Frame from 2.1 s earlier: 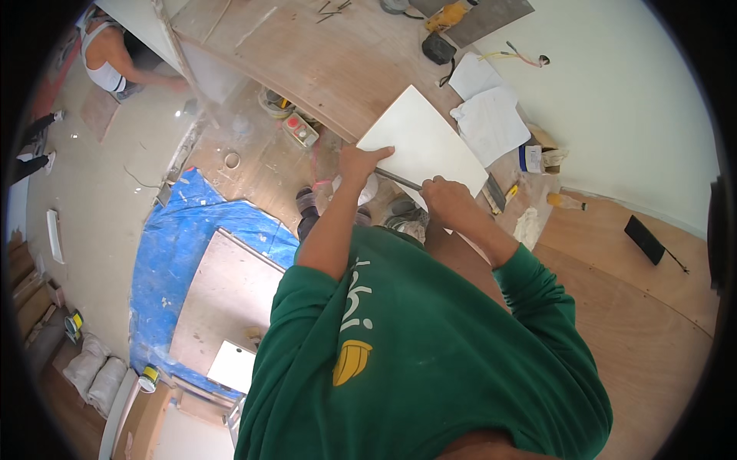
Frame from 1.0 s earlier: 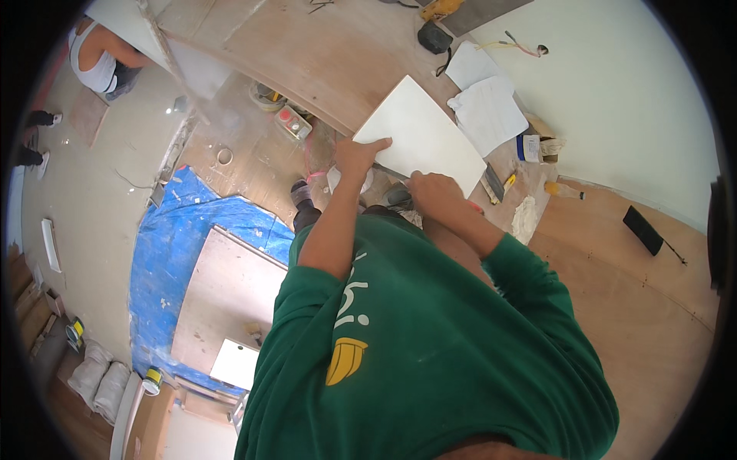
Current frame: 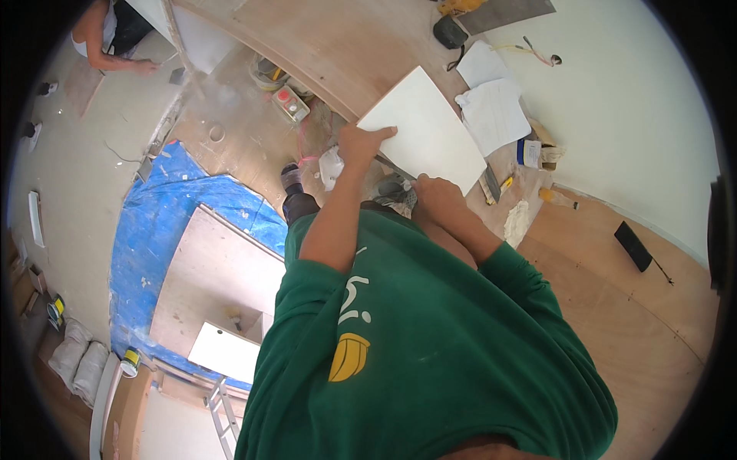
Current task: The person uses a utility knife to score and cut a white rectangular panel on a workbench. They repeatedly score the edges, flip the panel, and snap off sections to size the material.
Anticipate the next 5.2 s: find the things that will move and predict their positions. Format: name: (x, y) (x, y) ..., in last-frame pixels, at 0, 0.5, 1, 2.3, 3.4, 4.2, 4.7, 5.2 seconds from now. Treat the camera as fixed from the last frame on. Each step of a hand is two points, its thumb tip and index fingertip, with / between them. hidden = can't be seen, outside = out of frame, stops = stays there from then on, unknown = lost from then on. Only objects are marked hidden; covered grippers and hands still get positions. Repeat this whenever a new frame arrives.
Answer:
metal file with red and black handle: (412, 179) (425, 182) (419, 184) (441, 202) (446, 203) (443, 196) (436, 198) (451, 204)
left hand: (392, 132)/(371, 128) (389, 129)/(370, 126) (393, 129)/(375, 122) (389, 126)/(371, 119) (414, 146)/(394, 143) (411, 147)/(389, 144) (413, 145)/(392, 142) (409, 144)/(385, 141)
right hand: (417, 186)/(427, 190) (428, 189)/(438, 194) (425, 193)/(435, 196) (443, 208)/(453, 213) (449, 210)/(460, 212) (444, 204)/(456, 206) (438, 204)/(449, 207) (453, 215)/(464, 215)

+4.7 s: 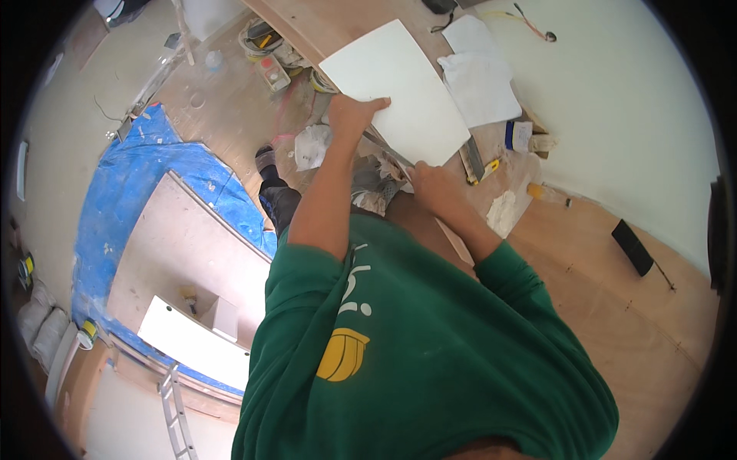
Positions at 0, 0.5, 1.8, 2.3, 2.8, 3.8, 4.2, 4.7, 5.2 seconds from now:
white rectangular panel: (396, 92) (393, 97) (394, 98) (397, 101) (392, 97) (414, 102) (387, 108) (402, 119) (407, 131)
metal file with red and black handle: (408, 166) (425, 175) (433, 199) (428, 200) (414, 192) (361, 264) (268, 274) (298, 220) (340, 126)
left hand: (386, 105)/(364, 103) (381, 104)/(357, 102) (379, 103)/(356, 102) (382, 102)/(359, 100) (375, 99)/(354, 99) (358, 51)/(352, 34) (377, 53)/(385, 26) (397, 78)/(419, 65) (386, 128)/(420, 123)
right hand: (410, 172)/(422, 179) (427, 186)/(440, 190) (435, 204)/(444, 210) (431, 207)/(440, 212) (417, 198)/(430, 205) (355, 270)/(349, 273) (277, 269)/(258, 267) (307, 223)/(312, 223) (353, 135)/(353, 151)

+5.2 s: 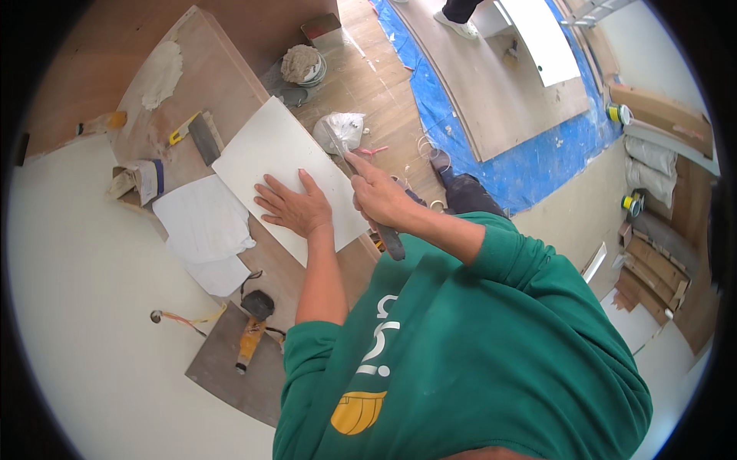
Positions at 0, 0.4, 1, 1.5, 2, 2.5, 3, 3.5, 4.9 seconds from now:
metal file with red and black handle: (364, 190) (349, 198) (346, 192) (351, 203) (365, 209) (364, 190) (371, 204) (369, 209) (374, 215)
right hand: (356, 182)/(350, 159) (343, 196)/(339, 168) (341, 187)/(334, 161) (347, 201)/(341, 173) (362, 207)/(356, 180) (362, 201)/(354, 178) (368, 210)/(361, 186) (363, 201)/(356, 177) (374, 216)/(366, 191)

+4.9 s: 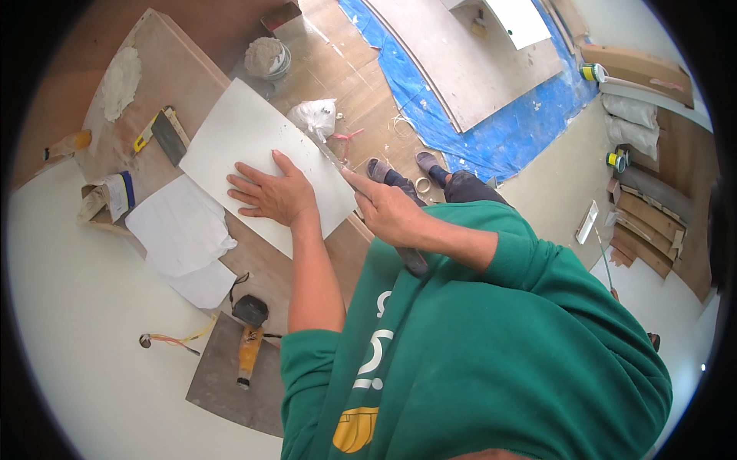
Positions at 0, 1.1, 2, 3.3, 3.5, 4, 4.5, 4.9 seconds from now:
metal file with red and black handle: (362, 193) (367, 195) (383, 220) (382, 208) (385, 227) (419, 214) (387, 209) (391, 231)
right hand: (361, 194)/(349, 169) (367, 200)/(354, 175) (381, 220)/(368, 194) (383, 209)/(371, 184) (385, 223)/(373, 197) (407, 211)/(393, 190) (385, 215)/(377, 189) (390, 229)/(379, 202)

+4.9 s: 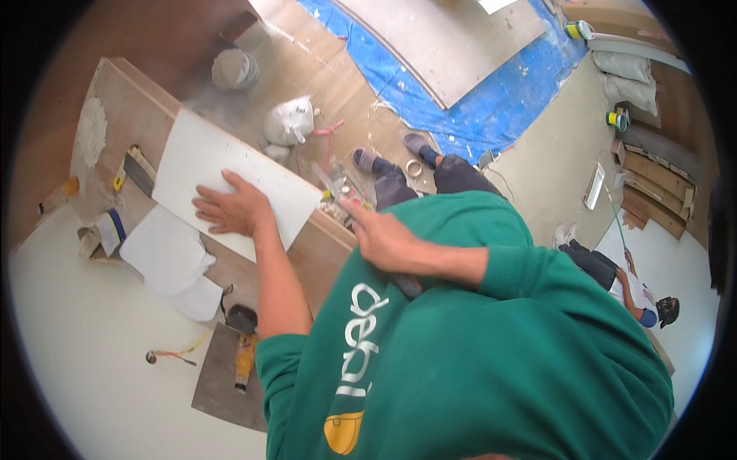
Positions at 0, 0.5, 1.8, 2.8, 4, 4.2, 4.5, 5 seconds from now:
metal file with red and black handle: (359, 225) (351, 227) (103, 167) (117, 141) stops
black sanding block: (139, 171) (139, 171) (139, 171) (145, 77) (287, 176) (238, 146) (264, 160) (292, 179)
left hand: (227, 173)/(198, 191) (230, 173)/(200, 190) (231, 199)/(215, 225) (224, 203)/(209, 220) unknown
right hand: (353, 225)/(341, 198) (350, 221)/(336, 200) (127, 152)/(117, 165) (141, 103)/(156, 85) (274, 180)/(266, 137) (238, 159)/(235, 119) (256, 168)/(250, 132) (284, 190)/(275, 151)

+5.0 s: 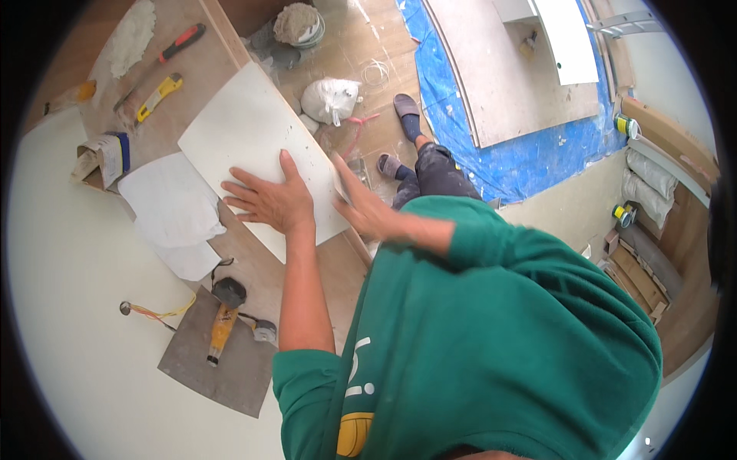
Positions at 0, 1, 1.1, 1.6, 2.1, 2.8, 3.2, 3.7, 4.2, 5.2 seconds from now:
black sanding block: (340, 184) (342, 186) (363, 221) (358, 216) (329, 177) (271, 88) (299, 125) (308, 114) (266, 52) hidden
right hand: (327, 190)/(330, 145) (339, 208)/(337, 166) (352, 226)/(348, 185) (344, 223)/(344, 179) (318, 181)/(318, 137) (267, 97)/(268, 60) (286, 126)/(290, 87) (286, 123)/(304, 84) (254, 78)/(282, 45) (260, 70)/(269, 38)

